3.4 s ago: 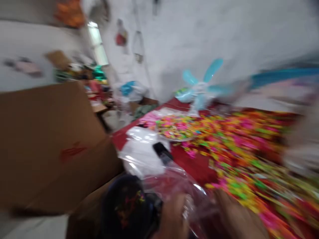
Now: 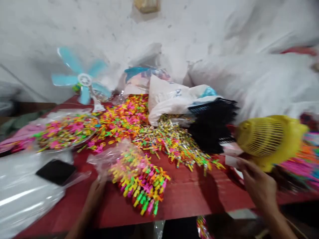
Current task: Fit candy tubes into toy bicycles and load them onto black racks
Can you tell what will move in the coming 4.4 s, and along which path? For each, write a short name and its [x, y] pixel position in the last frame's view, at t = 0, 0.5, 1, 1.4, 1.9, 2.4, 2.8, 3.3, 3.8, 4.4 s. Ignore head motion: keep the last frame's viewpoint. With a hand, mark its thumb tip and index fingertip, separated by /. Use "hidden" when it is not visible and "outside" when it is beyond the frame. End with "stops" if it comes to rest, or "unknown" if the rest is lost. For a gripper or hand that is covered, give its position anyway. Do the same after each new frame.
clear plastic bag: [117, 158] [126, 160] [129, 155] [129, 155] [130, 155] [120, 149] [119, 141] [121, 138] [119, 159] [126, 178]
rack loaded with colorful toy bicycles: [140, 181] [144, 189] [150, 190] [144, 198] [138, 195] [138, 195] [138, 195] [138, 195] [137, 205] outside
white paper label: [231, 161] [183, 170] [125, 180] [125, 180] [125, 180] [125, 180] [125, 180] [125, 180] [125, 188] [135, 230]
left hand: [107, 173]/[111, 172] [105, 175]/[109, 169] [108, 172]/[110, 162] [109, 170]/[111, 162] [111, 167]/[114, 160] [99, 157]/[99, 150] [97, 142]/[98, 142] [108, 149]/[109, 152] [101, 184]/[106, 175] [109, 211]/[115, 207]
right hand: [236, 163]/[232, 159] [143, 190]/[130, 181] [150, 176]/[144, 166] [153, 195]/[152, 179] [154, 177]/[159, 161] [136, 146]/[137, 142] [135, 131]/[136, 130] [138, 132]/[134, 126] [140, 164]/[134, 155] [148, 191]/[146, 189]

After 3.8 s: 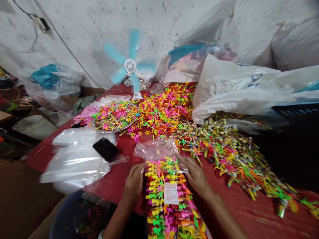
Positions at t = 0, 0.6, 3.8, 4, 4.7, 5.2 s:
clear plastic bag: [159, 153] [163, 174] hidden [168, 187] [169, 195] [171, 192]
rack loaded with colorful toy bicycles: [169, 200] [173, 235] hidden [167, 238] outside outside
white paper label: [171, 194] outside hidden outside [173, 234] [176, 232]
left hand: [141, 172]/[145, 165] [147, 200]/[152, 198] unknown
right hand: [183, 166]/[176, 154] [189, 198]/[186, 194] unknown

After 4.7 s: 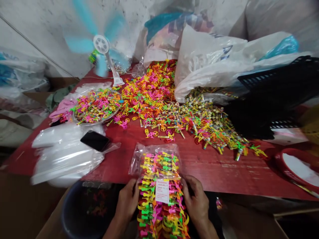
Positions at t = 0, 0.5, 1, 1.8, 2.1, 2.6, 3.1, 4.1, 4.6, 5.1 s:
clear plastic bag: [159, 166] [159, 163] [160, 159] [159, 155] [159, 153] [160, 152] [161, 162] [164, 194] [194, 203] hidden
rack loaded with colorful toy bicycles: [161, 198] [162, 197] [163, 194] [162, 191] [163, 190] [162, 189] [161, 189] [164, 197] [197, 205] hidden
white paper label: [162, 191] [163, 188] [164, 186] [164, 183] [165, 183] [163, 180] [164, 180] [167, 192] hidden hidden
left hand: [139, 182]/[141, 186] [140, 179]/[143, 180] [144, 173]/[146, 176] [154, 167]/[156, 171] [152, 166]/[154, 169] [158, 162]/[159, 165] [140, 168]/[141, 168] [137, 227]/[139, 224] [149, 182]/[145, 179] unknown
right hand: [184, 182]/[182, 178] [184, 182]/[181, 179] [181, 175]/[181, 174] [176, 177]/[170, 168] [170, 169]/[170, 172] [169, 169]/[165, 168] [186, 180]/[182, 176] unknown

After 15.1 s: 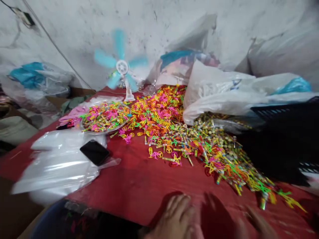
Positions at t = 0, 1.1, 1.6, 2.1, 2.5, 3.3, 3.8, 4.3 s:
empty black slotted rack: hidden hidden outside [166, 202] [160, 214] [166, 218] [171, 219] [176, 215]
pink toy bicycle with candy tube: hidden hidden hidden hidden hidden [195, 156] [190, 163] [155, 187]
right hand: [215, 195]/[220, 182] [198, 134]/[195, 129] [300, 110]/[302, 100] outside [207, 154]/[206, 152] [200, 164]/[200, 164] [185, 171]/[188, 170] [148, 190]/[151, 186]

